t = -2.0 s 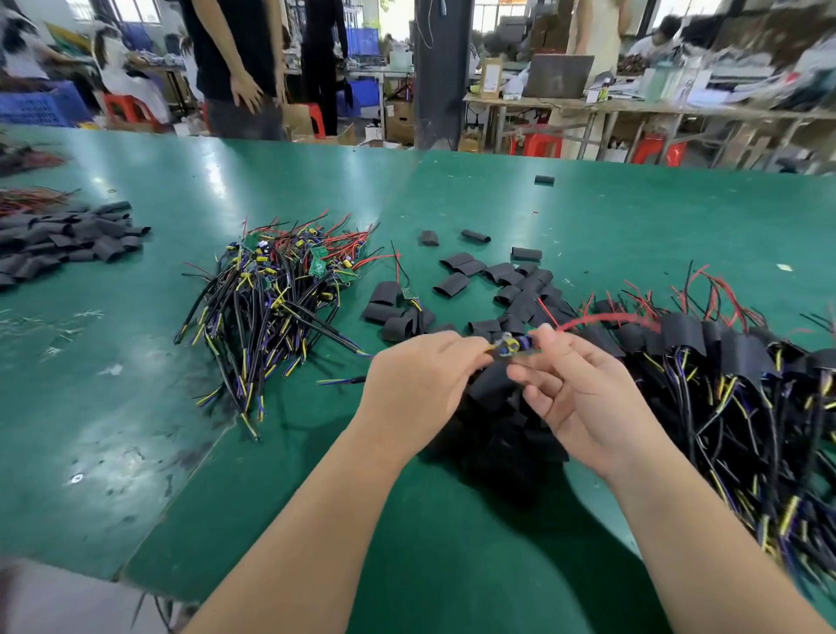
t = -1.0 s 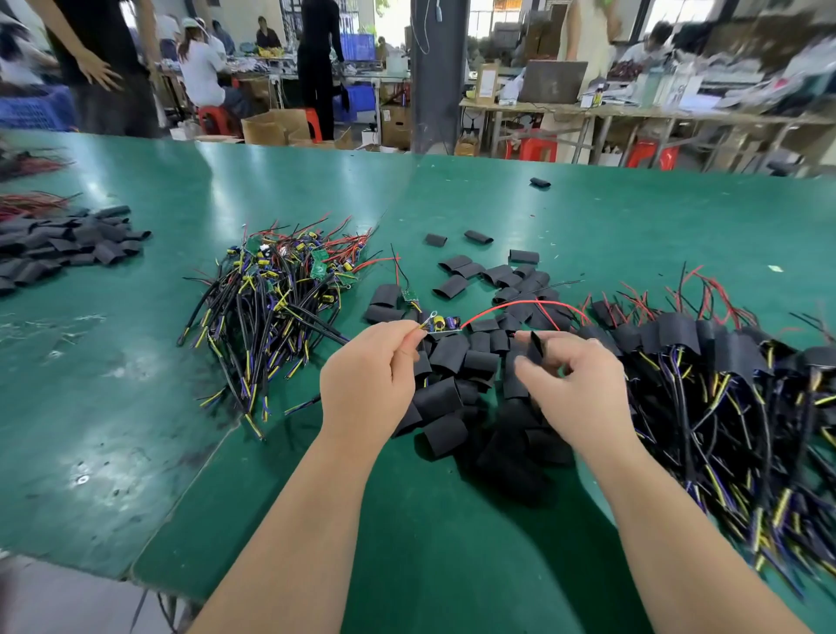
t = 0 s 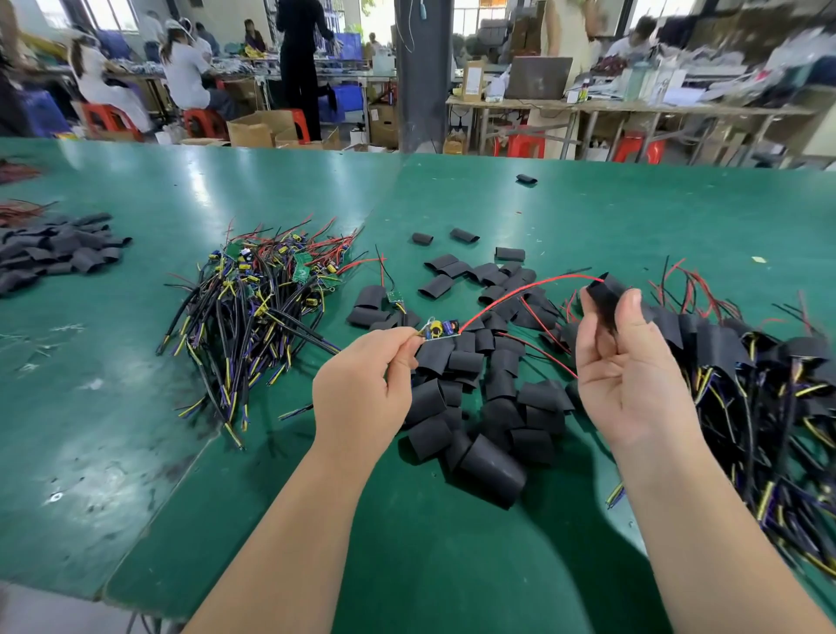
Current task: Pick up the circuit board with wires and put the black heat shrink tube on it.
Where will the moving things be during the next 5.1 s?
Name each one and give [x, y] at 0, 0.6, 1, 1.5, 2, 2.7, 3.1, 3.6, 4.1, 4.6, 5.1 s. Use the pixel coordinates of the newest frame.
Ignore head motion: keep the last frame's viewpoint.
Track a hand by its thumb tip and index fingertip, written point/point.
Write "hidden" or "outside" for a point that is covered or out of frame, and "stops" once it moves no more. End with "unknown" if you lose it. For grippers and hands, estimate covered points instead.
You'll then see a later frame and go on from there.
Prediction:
circuit board with wires: [440, 329] [432, 329] [415, 315] [426, 320] [415, 314] [442, 337] [462, 354] [478, 341] [482, 355] [486, 343] [498, 346]
black heat shrink tube: [609, 298] [651, 296] [606, 293] [618, 290] [612, 299] [618, 293] [608, 323] [525, 340] [522, 343] [501, 347] [511, 349]
left hand: [406, 334]/[415, 336] [394, 334]/[407, 335] [382, 328]/[392, 327] [392, 329]/[402, 330] [382, 323]/[393, 327] [400, 336]/[411, 338] [421, 347]/[433, 348] [438, 341]/[448, 342] [443, 351]/[453, 351] [457, 348]/[466, 328] [457, 351]/[470, 343]
right hand: [632, 297]/[621, 299] [659, 285]/[662, 277] [609, 305]/[631, 302] [618, 303]/[642, 298] [605, 308]/[632, 302] [615, 308]/[641, 296] [593, 328]/[605, 306] [535, 319]/[552, 340] [519, 337]/[530, 332] [512, 333]/[506, 342] [530, 319]/[513, 338]

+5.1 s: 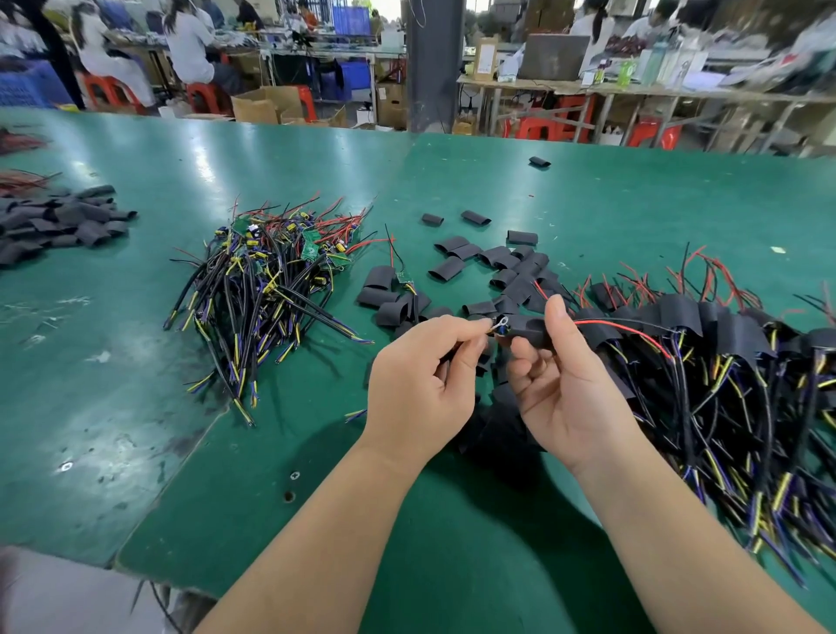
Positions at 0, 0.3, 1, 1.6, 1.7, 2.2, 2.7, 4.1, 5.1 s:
black heat shrink tube: [529, 331] [531, 330] [508, 335] hidden hidden hidden hidden hidden hidden
circuit board with wires: hidden hidden hidden hidden hidden [290, 259] [479, 327] [428, 309] [459, 341]
black heat shrink tube: hidden hidden hidden hidden hidden hidden hidden [448, 334] [552, 311]
left hand: [472, 332]/[485, 325] [472, 333]/[484, 324] [464, 342]/[462, 346] [329, 310]/[312, 287] [338, 308]/[318, 300] [314, 272]/[291, 270] [437, 403]/[452, 376] [407, 330]/[404, 346] [432, 357]/[426, 372]
right hand: [549, 301]/[531, 320] [555, 298]/[522, 324] [474, 342]/[498, 287] [637, 295]/[678, 254] [601, 308]/[619, 269] [570, 315]/[564, 289] [524, 315]/[510, 309] [418, 343]/[449, 328] [522, 332]/[530, 308]

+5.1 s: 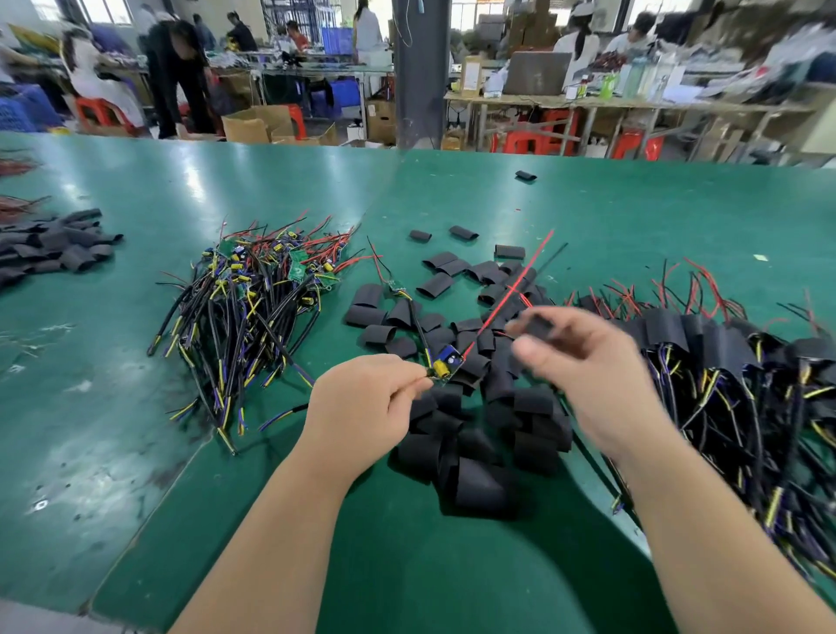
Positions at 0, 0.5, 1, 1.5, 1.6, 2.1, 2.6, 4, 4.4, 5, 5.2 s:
circuit board with wires: [447, 362] [480, 391] [473, 383] [475, 385] [476, 385] [471, 364] [472, 367] [475, 360] [472, 355] [464, 355] [461, 354]
black heat shrink tube: [538, 331] [640, 278] [653, 276] [650, 277] [647, 277] [534, 320] [513, 345] [486, 358] [485, 352] [475, 354] [471, 355]
left hand: [420, 379]/[415, 394] [450, 401]/[451, 407] [445, 392]/[447, 405] [441, 390]/[449, 404] [438, 393]/[449, 405] [432, 380]/[447, 383] [431, 365]/[445, 368] [435, 359]/[437, 380] [437, 348]/[439, 389] [429, 341]/[407, 388] [430, 338]/[408, 384]
right hand: [509, 353]/[516, 328] [680, 260]/[626, 261] [694, 255]/[627, 257] [685, 254]/[622, 258] [681, 253]/[618, 258] [545, 323]/[540, 304] [517, 345]/[522, 328] [485, 365]/[475, 347] [492, 348]/[467, 346] [494, 338]/[448, 344] [489, 339]/[446, 354]

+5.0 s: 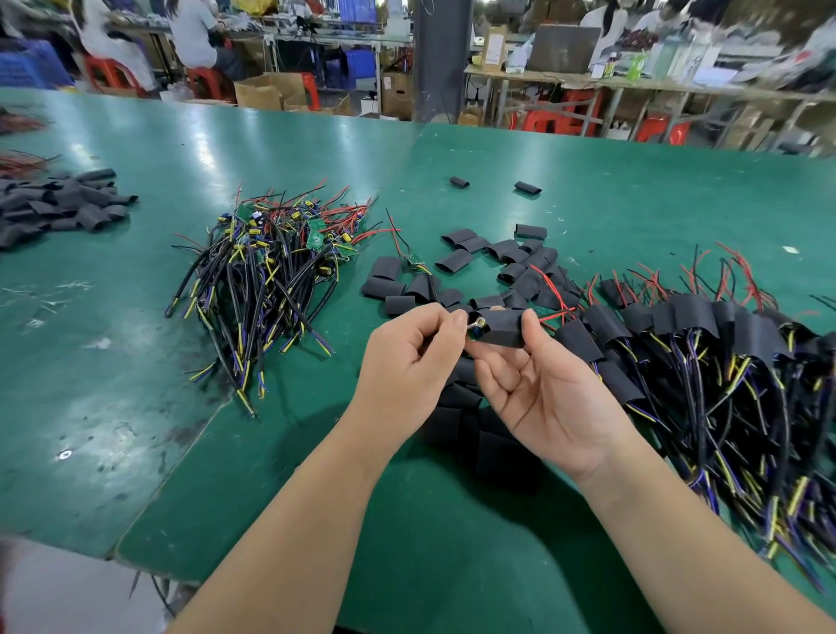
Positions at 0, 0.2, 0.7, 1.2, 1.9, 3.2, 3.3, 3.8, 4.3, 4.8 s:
circuit board with wires: [491, 327] [489, 326] [494, 331] [699, 317] hidden hidden hidden hidden hidden hidden
black heat shrink tube: [503, 327] [499, 327] [500, 329] [701, 314] hidden hidden hidden hidden hidden hidden
circuit board with wires: hidden hidden hidden hidden [326, 239] [455, 317] [429, 304] [413, 299] [410, 296] [425, 308]
black heat shrink tube: [381, 289] [381, 289] [381, 289] [381, 289] [381, 289] [381, 289] [381, 289] [402, 278] [424, 267] [630, 279]
left hand: [457, 311]/[430, 358] [457, 308]/[433, 353] [465, 329]/[460, 348] [335, 323]/[318, 289] [346, 284]/[363, 264] [408, 337]/[419, 350] [390, 318]/[400, 336] [366, 322]/[383, 329] [363, 324]/[384, 326] [375, 325]/[398, 334]
right hand: [523, 311]/[476, 315] [518, 313]/[475, 324] [487, 342]/[486, 300] [677, 319]/[696, 290] [571, 321]/[563, 306] [487, 354]/[472, 328] [473, 329]/[446, 314] [386, 301]/[377, 298] [409, 285]/[410, 245] [640, 286]/[639, 296]

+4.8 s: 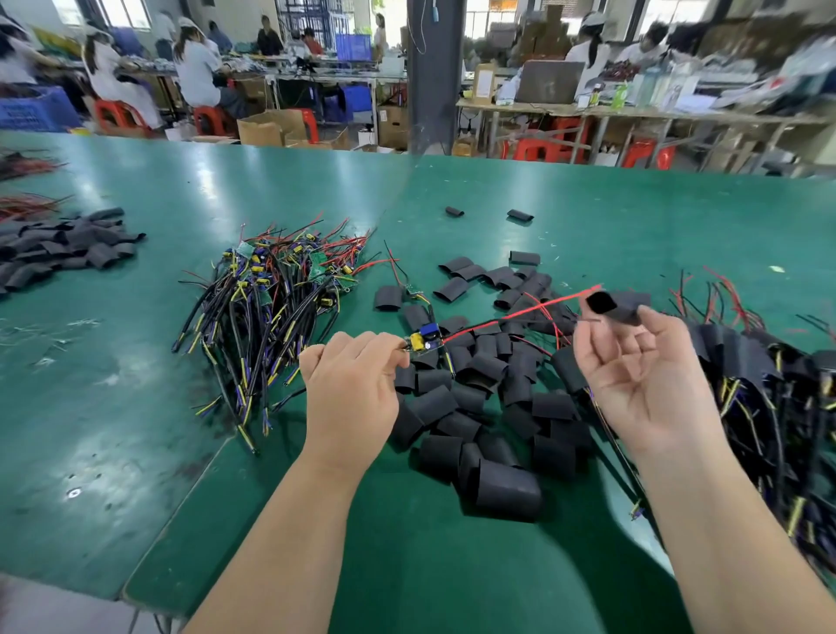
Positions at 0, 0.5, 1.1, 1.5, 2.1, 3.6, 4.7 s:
circuit board with wires: [425, 339] [430, 343] [429, 338] [468, 359] [490, 383] [526, 341] hidden
black heat shrink tube: [619, 306] [636, 302] [607, 302] [515, 342] [530, 367] [534, 337] hidden
left hand: [376, 357]/[399, 364] [382, 364]/[408, 368] [386, 357]/[408, 374] [421, 377]/[437, 393] [444, 383]/[444, 410] [456, 364]/[452, 360] [436, 338]/[419, 349]
right hand: [629, 313]/[628, 322] [639, 302]/[628, 269] [622, 299]/[594, 271] [527, 352]/[516, 316] [510, 376]/[506, 343] [516, 337]/[528, 319] [564, 361]/[561, 336]

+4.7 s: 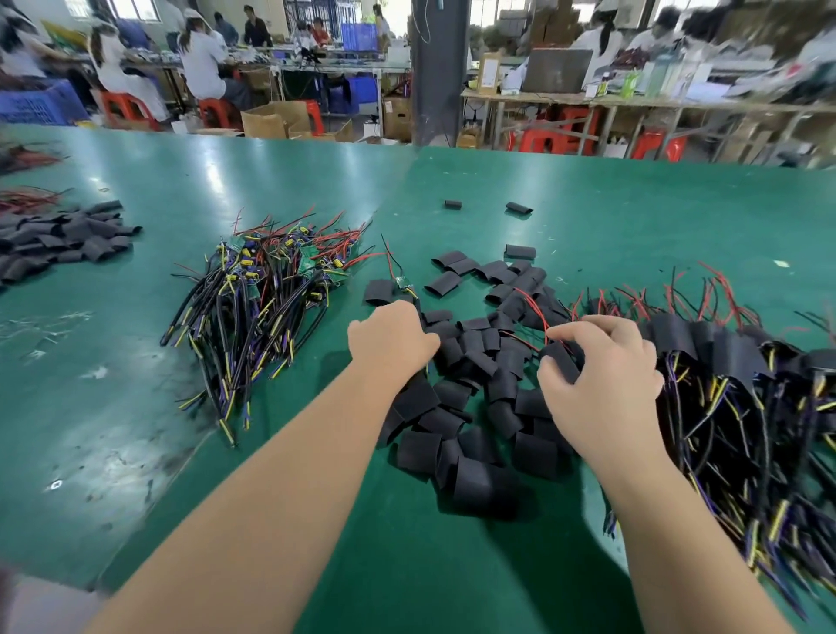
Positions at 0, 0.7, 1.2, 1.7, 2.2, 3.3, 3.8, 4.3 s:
circuit board with wires: [404, 286] [534, 334] [489, 357] [389, 313] [378, 307] [401, 316] [409, 323] [401, 315]
black heat shrink tube: hidden hidden hidden hidden hidden [462, 393] [464, 393] [577, 301]
left hand: [424, 333]/[406, 344] [387, 394]/[388, 421] [456, 356]/[461, 352] [357, 326]/[365, 330] [348, 322]/[358, 329] [374, 328]/[382, 334] [379, 337]/[389, 345] [374, 330]/[387, 340]
right hand: [549, 358]/[547, 332] [516, 346]/[517, 321] [470, 363]/[476, 344] [448, 318]/[453, 282] [404, 286]/[426, 264] [449, 393]/[447, 377] [450, 411]/[440, 358] [583, 314]/[575, 296]

